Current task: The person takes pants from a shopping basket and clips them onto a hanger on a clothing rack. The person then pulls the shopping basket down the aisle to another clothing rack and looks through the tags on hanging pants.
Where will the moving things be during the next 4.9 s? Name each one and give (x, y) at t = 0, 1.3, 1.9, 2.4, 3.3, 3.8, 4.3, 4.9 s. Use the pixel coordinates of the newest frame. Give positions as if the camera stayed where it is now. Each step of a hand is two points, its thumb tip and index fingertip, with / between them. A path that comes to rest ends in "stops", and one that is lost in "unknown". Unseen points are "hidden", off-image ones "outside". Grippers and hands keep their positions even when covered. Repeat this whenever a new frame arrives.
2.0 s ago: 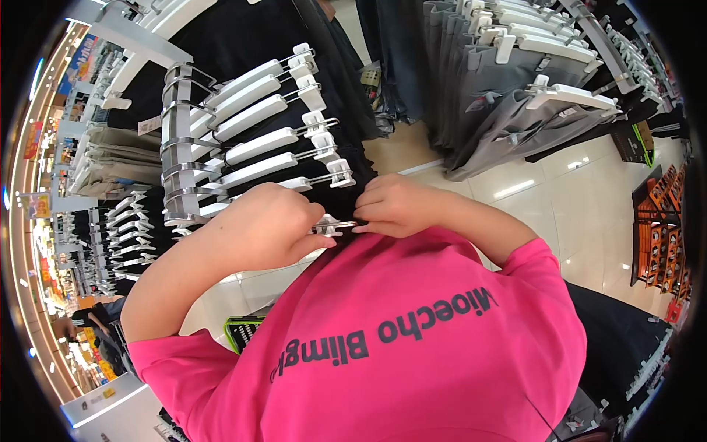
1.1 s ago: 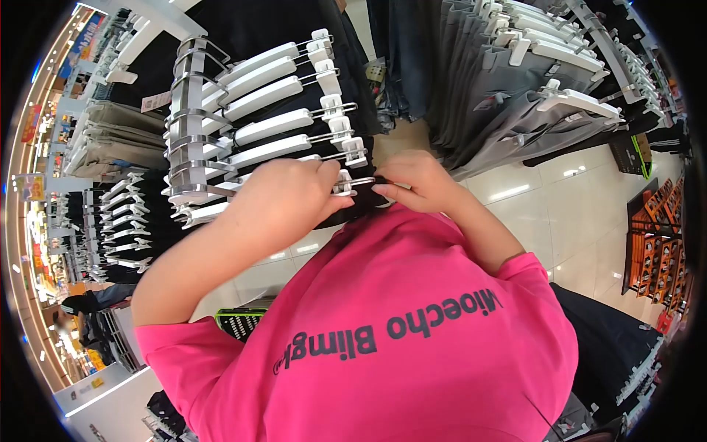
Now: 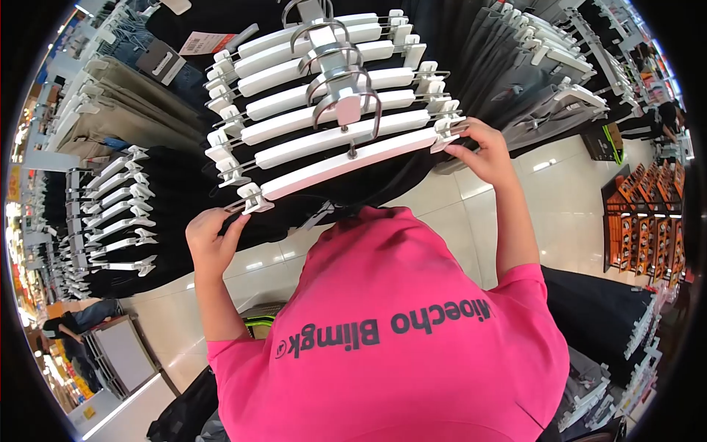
black pants with tags: (353, 194) (352, 171) stops
white clip hanger: (351, 162) (351, 156) (346, 143) stops
left hand: (243, 215)/(230, 212) (264, 206)/(251, 190) outside/(266, 412) outside outside outside (260, 377)/(262, 381) (243, 346)/(245, 349)
right hand: (449, 150)/(457, 139) (452, 152)/(448, 141) (437, 260)/(442, 262) (397, 309)/(399, 308) (378, 365)/(382, 361) (383, 347)/(386, 345) (361, 245)/(356, 233) (369, 192)/(367, 178)

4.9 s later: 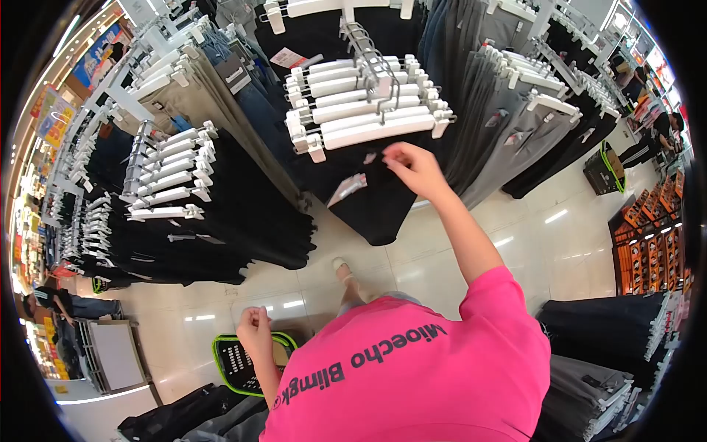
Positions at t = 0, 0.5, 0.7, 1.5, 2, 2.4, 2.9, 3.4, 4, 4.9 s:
black shopping basket with green rim and handle: (247, 362) (247, 362) (247, 362) (247, 362) (247, 362) (247, 362) (247, 362) (212, 363) (220, 363) (217, 379)
black pants with tags: (373, 186) (390, 191) (388, 194) (384, 194) (376, 187) stops
left hand: (263, 309)/(263, 314) (287, 198)/(279, 164) (295, 185)/(292, 159) (316, 170)/(303, 165) (337, 272)/(321, 275) (325, 385)/(318, 388) (330, 402)/(329, 405) (359, 401)/(362, 400) (323, 412)/(326, 413) (237, 428)/(209, 427)
right hand: (392, 161)/(391, 153) (433, 119)/(441, 109) (439, 118)/(446, 112) (467, 129)/(465, 128) (425, 176)/(422, 177) (388, 264)/(389, 264) (321, 333)/(322, 332) (256, 340)/(252, 334) (261, 340)/(256, 336) (278, 352)/(272, 352)

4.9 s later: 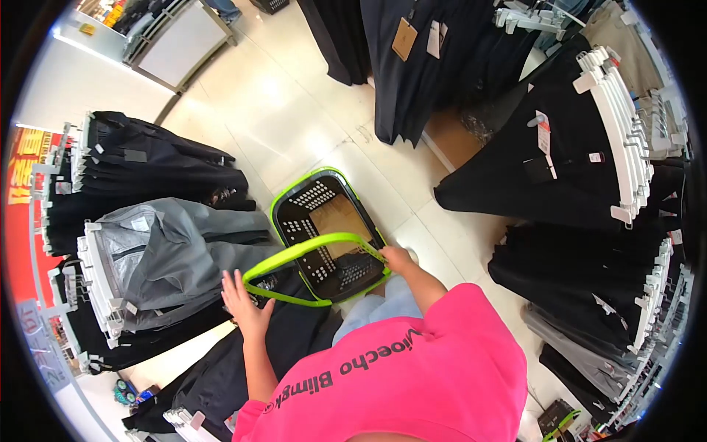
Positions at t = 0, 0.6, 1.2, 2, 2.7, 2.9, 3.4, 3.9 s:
black shopping basket with green rim and handle: (327, 235) (338, 267) (339, 262) (338, 210) (337, 195) (326, 190) (303, 182) (289, 169)
left hand: (270, 303)/(238, 271) (322, 364)/(313, 361) (368, 382)/(359, 378) (330, 313)/(325, 306) (321, 270)/(318, 261) (304, 258)/(302, 249) (267, 251)/(268, 242) (250, 250)/(252, 241)
right hand: (386, 264)/(381, 256) (386, 334)/(381, 320) (405, 368)/(406, 360) (381, 309)/(387, 302) (378, 265)/(384, 264) (355, 259)/(360, 255) (309, 259)/(316, 257) (292, 248)/(297, 246)

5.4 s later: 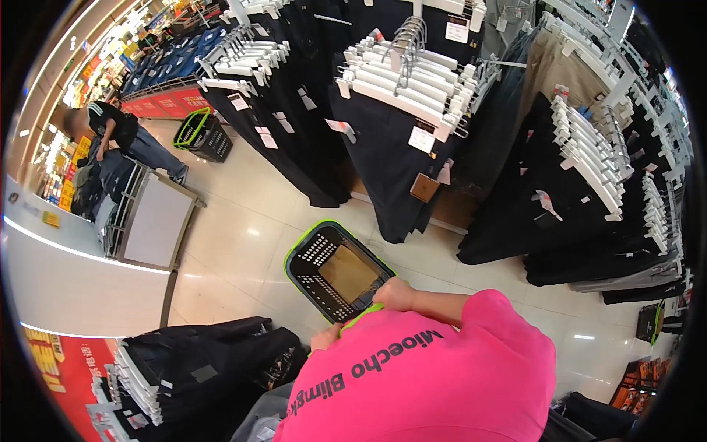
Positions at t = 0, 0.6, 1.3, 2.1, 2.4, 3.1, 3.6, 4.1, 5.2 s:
black shopping basket with green rim and handle: (338, 272) (305, 273) (294, 277) (303, 273) (309, 259) (288, 249) (289, 253) (332, 251) (467, 335)
left hand: (345, 332)/(341, 326) (307, 333)/(306, 328) (296, 339)/(296, 333) (306, 332)/(307, 327) (314, 322)/(313, 318) (314, 323)/(316, 318) (319, 336)/(312, 337) (381, 353)/(369, 357) (517, 370)/(512, 372)
right hand: (381, 309)/(381, 303) (347, 327)/(352, 324) (331, 336)/(338, 331) (342, 314)/(345, 310) (346, 297)/(349, 292) (348, 299)/(350, 295) (360, 296)/(365, 289) (418, 314)/(414, 303) (541, 346)/(532, 340)

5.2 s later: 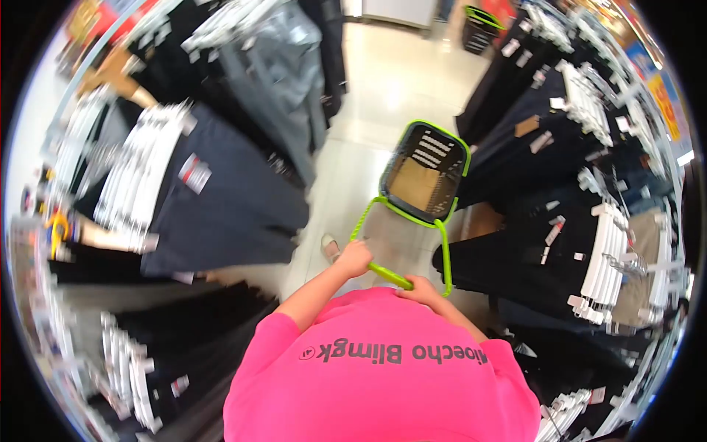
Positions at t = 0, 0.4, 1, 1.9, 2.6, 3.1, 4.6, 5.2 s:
black shopping basket with green rim and handle: (425, 172) (407, 238) (375, 311) (325, 400) outside outside outside outside
left hand: (365, 269)/(363, 264) (298, 352)/(295, 346) outside outside outside outside outside outside
right hand: (397, 294)/(402, 284) (370, 331)/(377, 327) (322, 368)/(328, 367) (287, 415)/(289, 413) outside outside outside outside

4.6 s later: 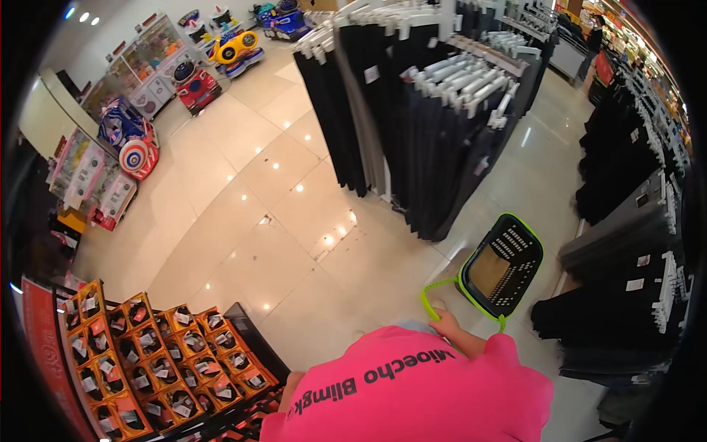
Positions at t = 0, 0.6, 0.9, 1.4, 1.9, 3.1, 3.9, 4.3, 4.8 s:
black shopping basket with green rim and handle: (499, 266) (447, 278) (423, 262) (381, 239) (342, 209) (268, 124) (284, 100) (292, 79) (311, 82)
left hand: (309, 373)/(309, 374) (279, 308)/(282, 306) (242, 278)/(245, 279) (206, 262)/(207, 263) (222, 169)/(225, 173) (216, 117)/(217, 119) (267, 65)/(267, 67) (302, 41)/(303, 43) (328, 41)/(328, 43)
right hand: (429, 323)/(433, 322) (372, 302)/(379, 305) (348, 269)/(354, 274) (301, 238)/(307, 244) (280, 205)/(281, 210) (249, 120)/(251, 125) (279, 91)/(279, 95) (297, 72)/(295, 75) (324, 68)/(322, 72)

